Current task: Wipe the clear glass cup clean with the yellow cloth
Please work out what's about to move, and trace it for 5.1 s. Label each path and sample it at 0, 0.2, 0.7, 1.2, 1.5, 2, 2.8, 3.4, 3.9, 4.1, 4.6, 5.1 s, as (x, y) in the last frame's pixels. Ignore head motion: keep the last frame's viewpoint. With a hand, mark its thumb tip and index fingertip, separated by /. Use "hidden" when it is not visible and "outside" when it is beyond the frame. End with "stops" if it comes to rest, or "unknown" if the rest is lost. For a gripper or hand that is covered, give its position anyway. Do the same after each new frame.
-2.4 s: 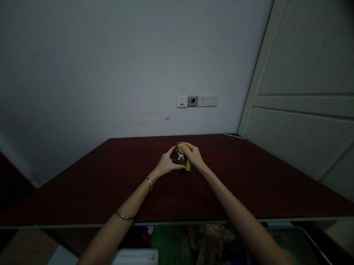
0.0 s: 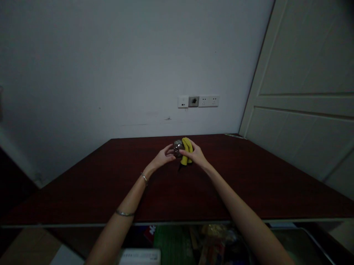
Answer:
clear glass cup: (179, 149) (181, 149) (177, 152) (177, 151) (176, 152) (178, 155) (176, 154) (178, 155) (178, 157) (179, 156) (175, 154) (175, 154)
left hand: (176, 159)/(175, 144) (179, 164)/(172, 140) (181, 163)/(175, 142) (182, 162)/(175, 143) (182, 161)/(175, 144) (184, 166)/(178, 145) (183, 164)/(176, 144) (183, 165)/(178, 145) (182, 165)/(179, 146) (183, 167)/(180, 147) (185, 163)/(179, 147) (184, 163)/(181, 150)
right hand: (180, 151)/(184, 137) (183, 147)/(184, 139) (181, 148)/(180, 144) (181, 148)/(180, 143) (183, 149)/(180, 138) (184, 146)/(182, 140) (180, 151)/(179, 142) (181, 150)/(180, 141) (179, 155)/(178, 143) (181, 150)/(181, 141) (180, 151)/(179, 141) (177, 157)/(176, 145)

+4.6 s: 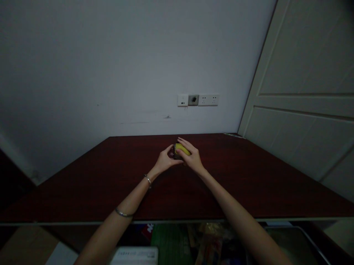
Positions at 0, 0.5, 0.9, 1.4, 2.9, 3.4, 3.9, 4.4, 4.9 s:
left hand: (183, 162)/(177, 146) (182, 162)/(179, 149) (181, 158)/(178, 148) (183, 162)/(180, 148) (182, 160)/(180, 150) (179, 155)/(178, 151) (181, 167)/(177, 144) (182, 161)/(177, 144) (181, 161)/(177, 145)
right hand: (179, 150)/(178, 140) (175, 156)/(174, 144) (180, 149)/(179, 139) (185, 143)/(182, 139) (184, 143)/(180, 140) (179, 147)/(180, 139) (180, 146)/(177, 143) (177, 153)/(174, 144) (174, 156)/(173, 146)

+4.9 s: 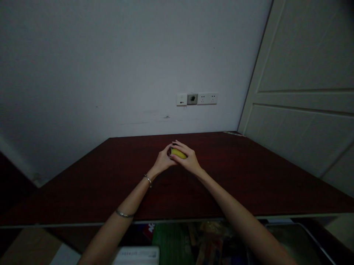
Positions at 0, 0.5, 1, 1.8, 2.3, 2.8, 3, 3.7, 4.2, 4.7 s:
left hand: (180, 161)/(176, 144) (180, 161)/(177, 146) (180, 157)/(178, 148) (181, 157)/(179, 148) (170, 147)/(177, 151) (164, 145)/(173, 155) (163, 144)/(175, 155) (161, 144)/(174, 154) (165, 144)/(178, 157) (168, 146)/(180, 161)
right hand: (174, 155)/(172, 146) (173, 156)/(172, 146) (174, 154)/(172, 144) (181, 144)/(178, 139) (176, 153)/(177, 139) (177, 151)/(175, 140) (177, 153)/(174, 141) (180, 161)/(176, 149) (183, 158)/(178, 147) (183, 158)/(177, 148)

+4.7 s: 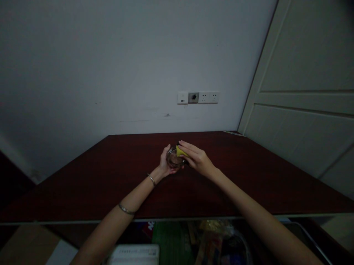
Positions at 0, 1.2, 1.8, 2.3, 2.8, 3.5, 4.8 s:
yellow cloth: (181, 152) (175, 150) (187, 156) (191, 158) (176, 158) (176, 167) (176, 155)
left hand: (169, 145)/(181, 160) (171, 147)/(180, 158) (168, 146)/(183, 158) (168, 143)/(179, 150) unknown
right hand: (184, 157)/(178, 147) (179, 153)/(172, 144) (188, 162)/(184, 150) (181, 173)/(172, 167) (180, 164)/(171, 155) (182, 171)/(172, 162) (182, 160)/(173, 150)

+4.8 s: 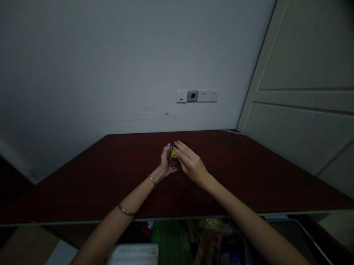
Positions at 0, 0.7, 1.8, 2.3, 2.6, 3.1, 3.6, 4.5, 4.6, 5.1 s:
clear glass cup: (174, 156) (175, 154) (184, 157) (183, 159) (183, 159) (182, 154) (182, 152) (184, 153) (183, 154) (184, 161)
yellow cloth: (175, 154) (185, 154) (190, 161) (187, 161) (188, 164) (190, 162) (189, 161) (190, 162) (189, 163) (193, 164)
left hand: (169, 144)/(177, 156) (171, 143)/(179, 151) (189, 171)/(185, 143) (183, 169)/(182, 142) (184, 168)/(183, 141) (185, 167)/(178, 139) (183, 162)/(181, 146) (184, 162)/(183, 146) (186, 164)/(182, 146) (182, 173)/(184, 155)
right hand: (181, 159)/(172, 148) (183, 150)/(179, 142) (186, 143)/(184, 141) (186, 145)/(183, 145) (184, 146)/(182, 146) (186, 145)/(184, 146) (190, 144)/(189, 142) (191, 142)/(188, 144) (190, 144)/(188, 144) (187, 145)/(182, 149)

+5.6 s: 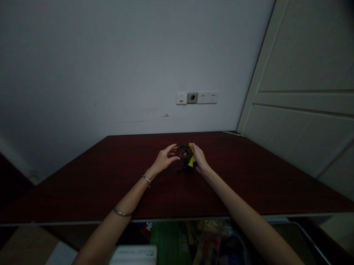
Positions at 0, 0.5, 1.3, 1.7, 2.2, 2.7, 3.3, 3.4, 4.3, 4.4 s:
clear glass cup: (184, 154) (180, 154) (185, 154) (179, 154) (182, 158) (185, 152) (180, 153) (182, 157) (179, 150) (176, 147)
left hand: (180, 159)/(179, 147) (183, 163)/(178, 146) (180, 161)/(179, 149) (183, 164)/(178, 146) (180, 170)/(181, 149) (181, 159)/(179, 146) (184, 163)/(179, 147) (183, 168)/(182, 150) (180, 162)/(178, 145) (177, 157)/(175, 142)
right hand: (192, 144)/(188, 144) (190, 146)/(188, 144) (191, 144)/(188, 143) (189, 147)/(187, 144) (186, 148)/(182, 149) (194, 145)/(191, 142) (189, 147)/(187, 144) (188, 147)/(184, 146) (188, 146)/(185, 143) (184, 153)/(181, 147)

